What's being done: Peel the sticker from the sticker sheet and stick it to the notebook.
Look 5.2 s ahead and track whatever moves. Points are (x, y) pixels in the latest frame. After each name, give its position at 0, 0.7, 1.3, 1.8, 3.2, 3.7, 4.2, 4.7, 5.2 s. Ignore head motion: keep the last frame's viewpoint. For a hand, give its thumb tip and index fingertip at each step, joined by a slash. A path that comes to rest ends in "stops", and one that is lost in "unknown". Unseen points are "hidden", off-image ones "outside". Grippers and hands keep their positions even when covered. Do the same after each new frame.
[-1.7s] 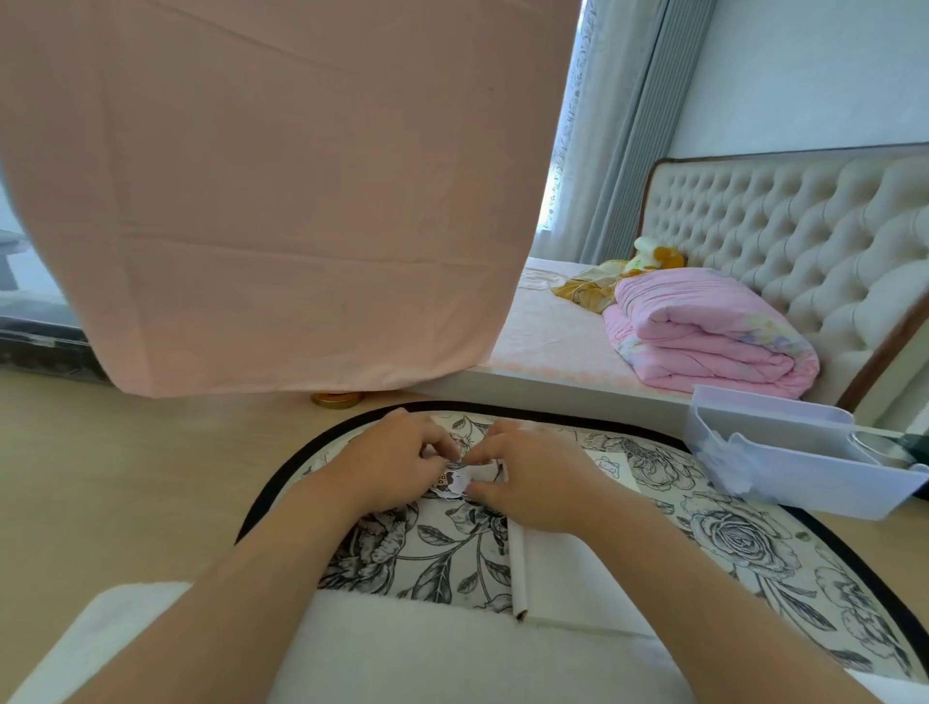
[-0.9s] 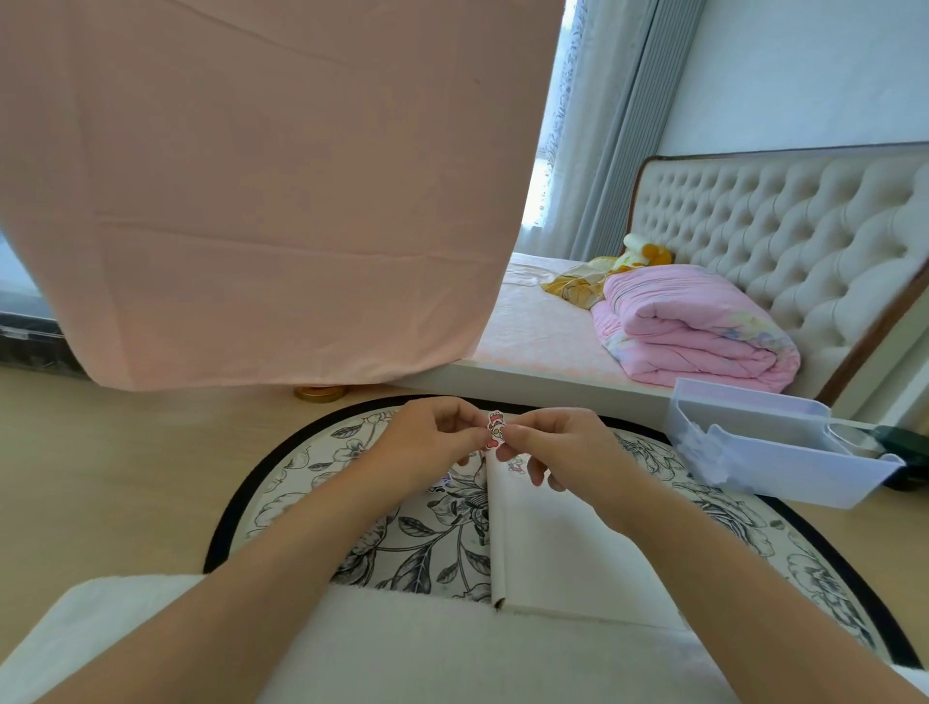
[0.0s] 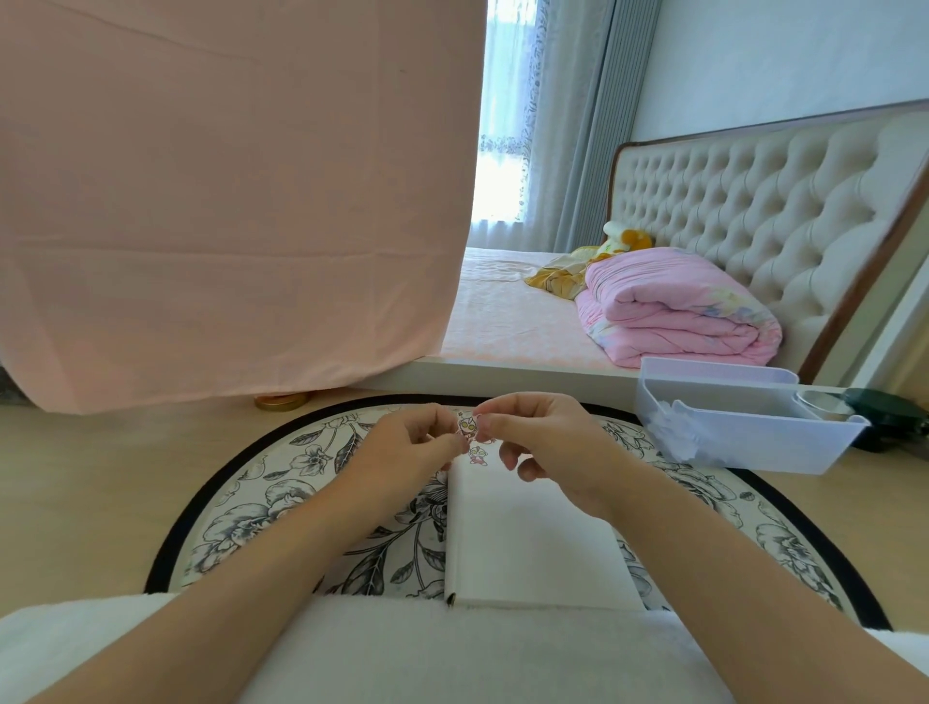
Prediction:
left hand: (464, 442)/(466, 445) (468, 428)/(473, 436) (469, 423)/(471, 435) (473, 428)/(478, 439) (467, 437)/(473, 449) (470, 424)/(459, 413) (468, 417)/(477, 430) stops
right hand: (480, 428)/(472, 424) (483, 419)/(481, 438) (478, 424)/(478, 433) (479, 428)/(474, 440) (479, 432)/(477, 450) (484, 418)/(481, 442) (477, 417)/(468, 432) (477, 416)/(471, 431) (478, 419)/(471, 425)

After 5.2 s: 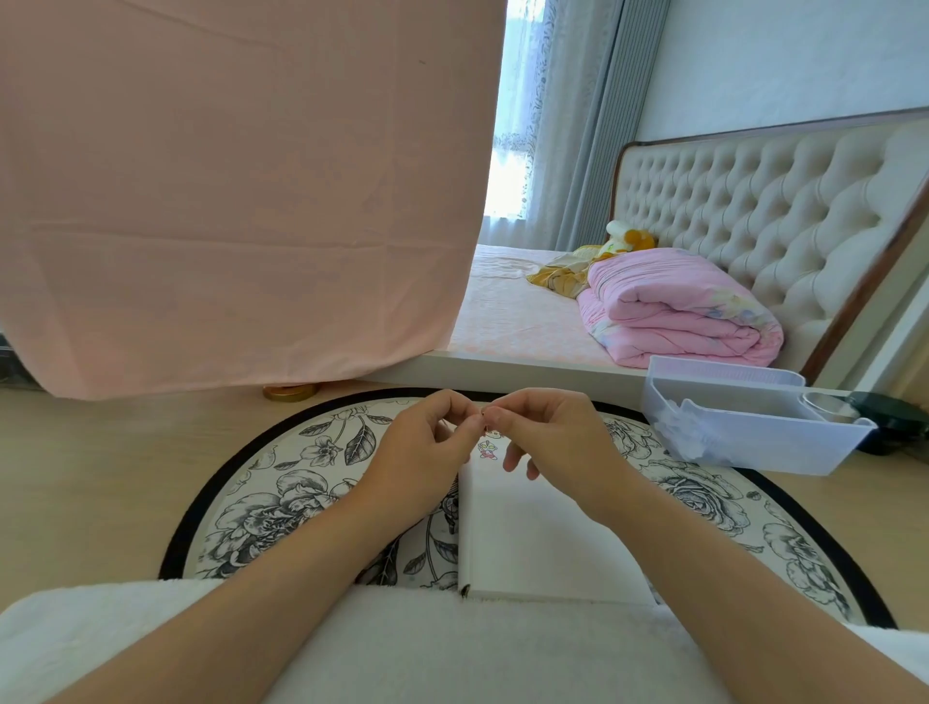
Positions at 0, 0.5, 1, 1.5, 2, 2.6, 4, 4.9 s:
pink cartoon sticker: (482, 417) (528, 401) (616, 412) (553, 403) (483, 398) (490, 419) (516, 446) (514, 449)
left hand: (482, 413)/(485, 428) (504, 405)/(510, 417) (581, 417)/(598, 426) (535, 406)/(546, 419) (467, 404)/(476, 412) (481, 417)/(482, 427) (506, 473)/(523, 447) (514, 474)/(526, 448)
right hand: (491, 414)/(484, 419) (589, 376)/(588, 380) (702, 377)/(689, 370) (551, 410)/(554, 406) (489, 407)/(490, 411) (494, 410)/(497, 413) (539, 433)/(517, 446) (534, 460)/(504, 431)

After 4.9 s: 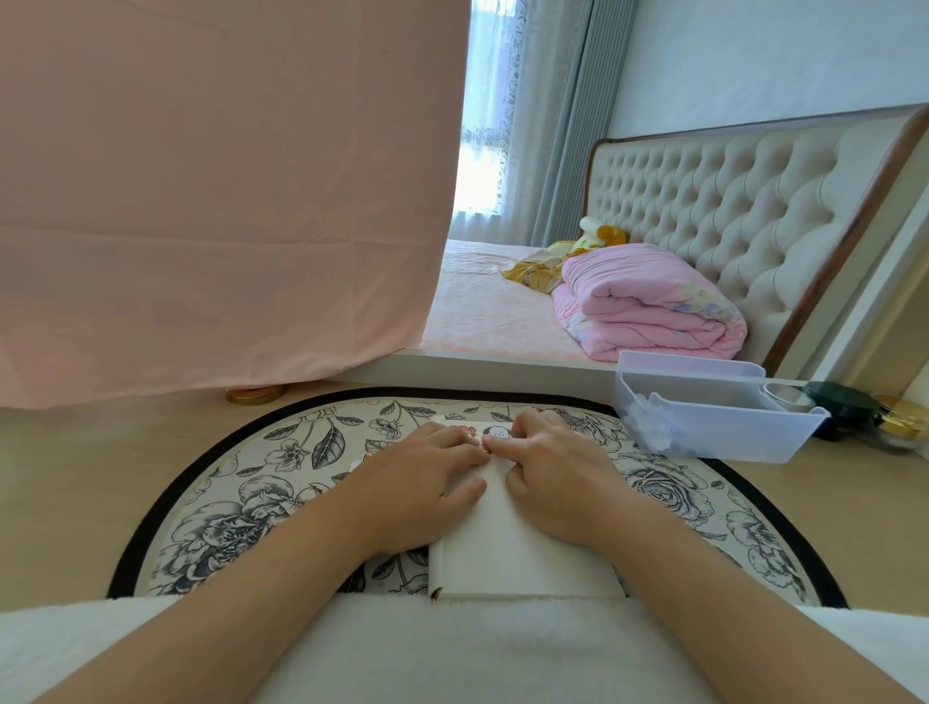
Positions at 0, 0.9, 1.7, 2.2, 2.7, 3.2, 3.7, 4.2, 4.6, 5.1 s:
purple and orange cartoon sticker: hidden hidden hidden hidden (368, 460) (396, 422) (406, 405) (431, 411) (456, 432) (454, 431)
left hand: (485, 473)/(497, 445) (484, 477)/(496, 451) (483, 477)/(493, 448) (383, 413)/(402, 402) (375, 466)/(378, 446) (390, 407)/(404, 410) (408, 409)/(399, 405) (437, 408)/(437, 409) (456, 421)/(454, 423) (450, 434)/(454, 436)
right hand: (506, 457)/(476, 430) (509, 460)/(497, 442) (508, 466)/(480, 455) (453, 446)/(435, 429) (368, 458)/(369, 446) (401, 422)/(386, 412) (415, 409)/(411, 408) (442, 413)/(436, 408) (461, 425)/(458, 427) (456, 434)/(461, 438)

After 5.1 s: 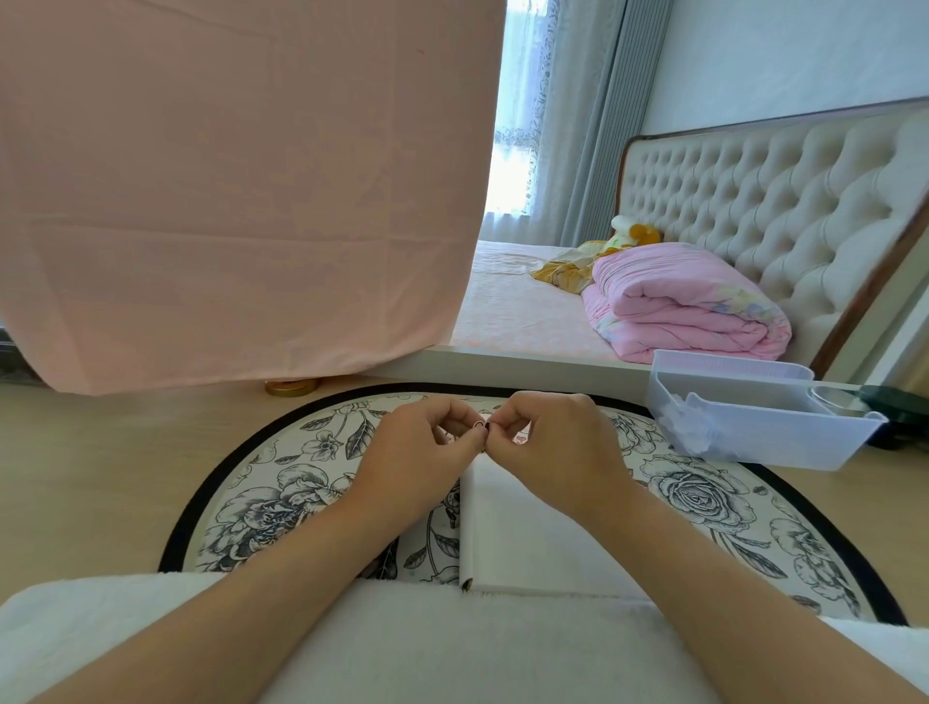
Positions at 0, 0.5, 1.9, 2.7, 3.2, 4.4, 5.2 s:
purple and orange cartoon sticker: (485, 425) (480, 422) (478, 420) (481, 425) (475, 423) (475, 422) (479, 406)
left hand: (481, 428)/(485, 430) (480, 418)/(482, 423) (478, 418)/(480, 419) (476, 416)/(486, 428) (470, 421)/(474, 431) (469, 419)/(476, 429) (469, 402)/(483, 413)
right hand: (487, 428)/(492, 432) (489, 420)/(483, 433) (494, 418)/(481, 435) (484, 416)/(475, 429) (481, 413)/(472, 428) (480, 412)/(470, 429) (486, 405)/(479, 417)

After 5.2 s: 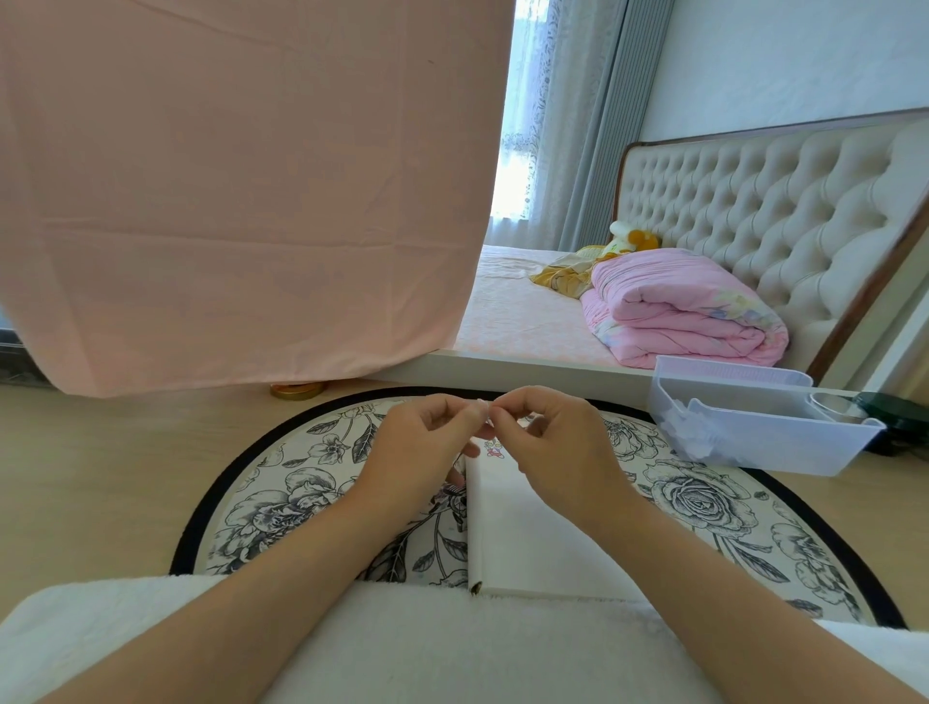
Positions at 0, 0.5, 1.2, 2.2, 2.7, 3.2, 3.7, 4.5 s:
purple and orange cartoon sticker: (486, 411) (497, 408) (611, 415) (535, 395) (532, 410) (557, 391) (550, 451) (552, 447)
left hand: (477, 407)/(490, 418) (503, 407)/(505, 416) (595, 416)/(604, 431) (512, 385)/(524, 397) (511, 405)/(523, 413) (513, 407)/(519, 382) (522, 452)/(523, 436) (525, 458)/(556, 450)
right hand: (494, 410)/(487, 422) (506, 402)/(501, 412) (721, 377)/(715, 376) (552, 399)/(554, 402) (541, 411)/(545, 392) (572, 386)/(569, 394) (546, 438)/(554, 445) (563, 430)/(560, 449)

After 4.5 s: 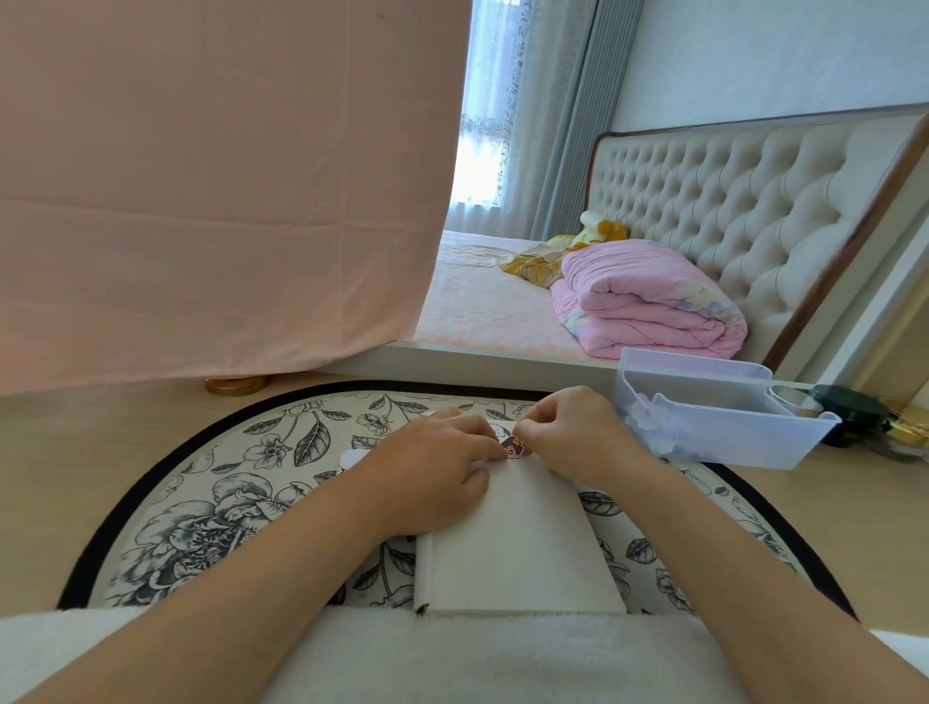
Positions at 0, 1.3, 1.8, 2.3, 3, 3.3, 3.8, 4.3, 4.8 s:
grey and white cartoon sticker: (353, 459) (353, 459) (353, 459) (353, 459) (353, 459) (353, 459) (360, 467) (365, 440) (437, 418)
left hand: (483, 458)/(517, 448) (506, 473)/(521, 437) (504, 474)/(517, 441) (504, 475)/(510, 453) (367, 441)/(391, 418) (340, 462)/(354, 447) (349, 467)/(354, 462) (349, 450)/(362, 450) (425, 423)/(427, 434)
right hand: (524, 427)/(520, 447) (543, 485)/(513, 474) (549, 490)/(522, 481) (548, 482)/(519, 480) (427, 453)/(402, 434) (358, 464)/(353, 453) (357, 450)/(353, 457) (364, 436)/(361, 443) (450, 441)/(443, 446)

